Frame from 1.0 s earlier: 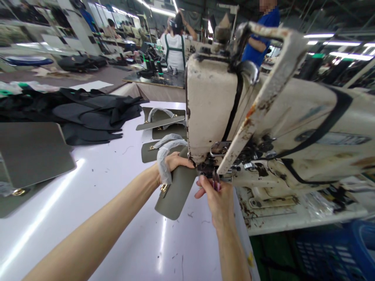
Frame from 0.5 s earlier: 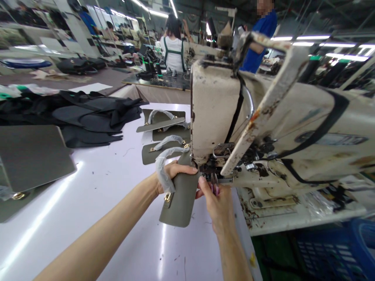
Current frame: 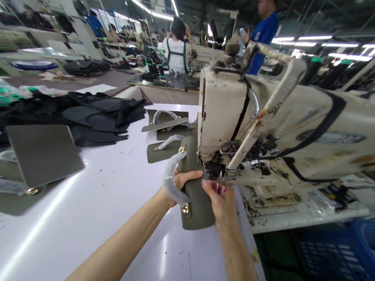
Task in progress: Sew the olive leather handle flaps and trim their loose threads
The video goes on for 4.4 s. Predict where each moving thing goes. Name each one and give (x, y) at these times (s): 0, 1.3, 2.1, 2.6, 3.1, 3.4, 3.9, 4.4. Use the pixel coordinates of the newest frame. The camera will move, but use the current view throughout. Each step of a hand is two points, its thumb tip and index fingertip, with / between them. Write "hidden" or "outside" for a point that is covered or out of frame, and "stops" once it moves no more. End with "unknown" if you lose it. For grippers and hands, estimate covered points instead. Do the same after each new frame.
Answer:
olive leather flap with wrapped handle: (192, 184) (193, 183) (196, 186) (195, 182) (195, 179) (196, 178) (195, 171) (193, 169)
pink thread snips: (220, 187) (220, 189) (230, 180) (229, 181) (230, 183) (228, 184) (222, 184) (225, 191)
left hand: (204, 171)/(202, 164) (198, 171)/(195, 163) (204, 176)/(192, 169) (203, 172)/(191, 164) (205, 171)/(200, 166) (205, 170)/(198, 160) (203, 165)/(200, 151) (202, 163)/(202, 153)
right hand: (204, 180)/(203, 184) (205, 181)/(202, 186) (217, 179)/(223, 191) (217, 180)/(223, 194) (216, 181)/(216, 191) (214, 182)/(214, 192) (209, 181)/(219, 195) (209, 188)/(218, 202)

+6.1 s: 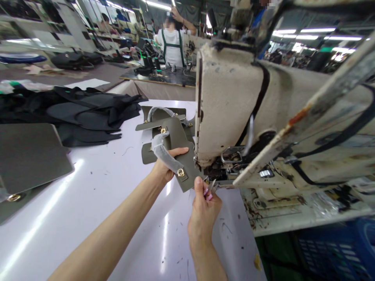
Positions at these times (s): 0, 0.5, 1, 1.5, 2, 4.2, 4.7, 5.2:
olive leather flap with wrapped handle: (179, 153) (167, 165) (160, 200) (150, 207) (150, 204) (161, 181) (167, 203) (176, 230)
pink thread snips: (210, 192) (212, 193) (224, 194) (223, 197) (223, 191) (212, 189) (213, 190) (215, 191)
left hand: (188, 149)/(190, 149) (179, 161)/(175, 156) (176, 205)/(181, 214) (193, 200)/(195, 178) (197, 197)/(196, 177) unknown
right hand: (199, 180)/(192, 195) (201, 181)/(196, 195) (208, 187)/(213, 203) (208, 188)/(207, 202) (209, 187)/(210, 200) (202, 179)/(192, 186) unknown

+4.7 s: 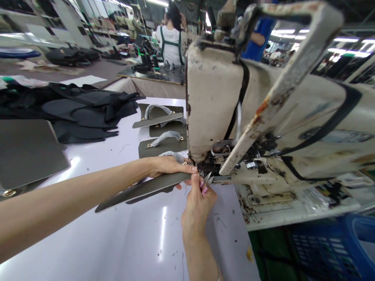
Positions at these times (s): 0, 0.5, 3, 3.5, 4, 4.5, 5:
olive leather flap with wrapped handle: (162, 198) (170, 223) (182, 172) (186, 166) (186, 166) (186, 166) hidden
olive leather flap with wrapped handle: (28, 152) (28, 152) (28, 152) (8, 150) (97, 150) (159, 213) (175, 201)
pink thread snips: (208, 185) (210, 186) hidden hidden (191, 227) (170, 216) (205, 193)

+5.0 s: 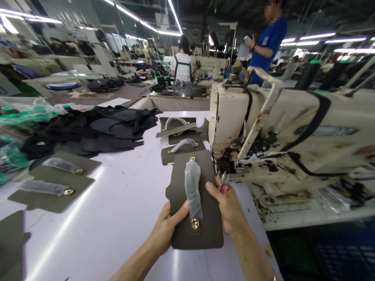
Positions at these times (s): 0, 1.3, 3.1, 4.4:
olive leather flap with wrapped handle: (195, 199) (196, 156) (197, 155) (181, 174)
left hand: (191, 203)/(193, 195) (199, 154)/(197, 157) (199, 153)/(197, 155) (191, 175)/(188, 174)
right hand: (208, 184)/(205, 180) (217, 172)/(210, 185) unknown

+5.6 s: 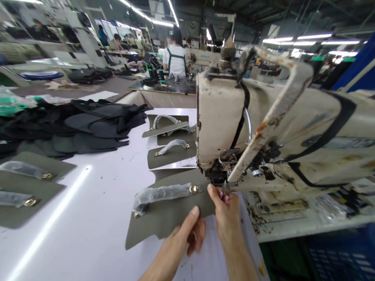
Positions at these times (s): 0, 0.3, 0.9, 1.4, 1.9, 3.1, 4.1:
olive leather flap with wrapped handle: (186, 164) (183, 162) (177, 157) (177, 159) (176, 118) stops
olive leather flap with wrapped handle: (170, 205) (180, 201) (160, 206) (160, 206) (183, 200) (181, 202) (171, 200)
pink thread snips: (225, 194) (225, 196) (189, 190) (190, 184) (233, 210) (239, 209) (230, 207)
right hand: (210, 186)/(214, 203) (213, 190)/(215, 199) (193, 175)/(183, 177) (193, 171)/(186, 173) (215, 198)/(212, 198) (219, 205)/(216, 196) (211, 202)/(224, 221)

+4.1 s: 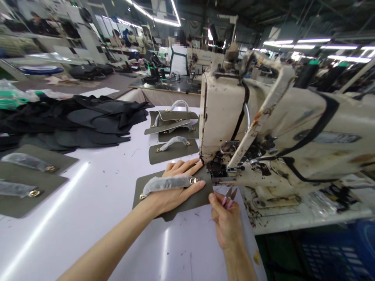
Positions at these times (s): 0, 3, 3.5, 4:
olive leather flap with wrapped handle: (173, 191) (158, 178) (157, 200) (186, 221)
pink thread snips: (229, 199) (215, 183) (214, 184) (219, 185)
left hand: (202, 182)/(203, 164) (204, 170)/(204, 166) (199, 174)/(196, 174) (203, 173)/(203, 184)
right hand: (211, 194)/(222, 211) (206, 174)/(197, 179) (205, 174)/(197, 181) (207, 177)/(204, 190)

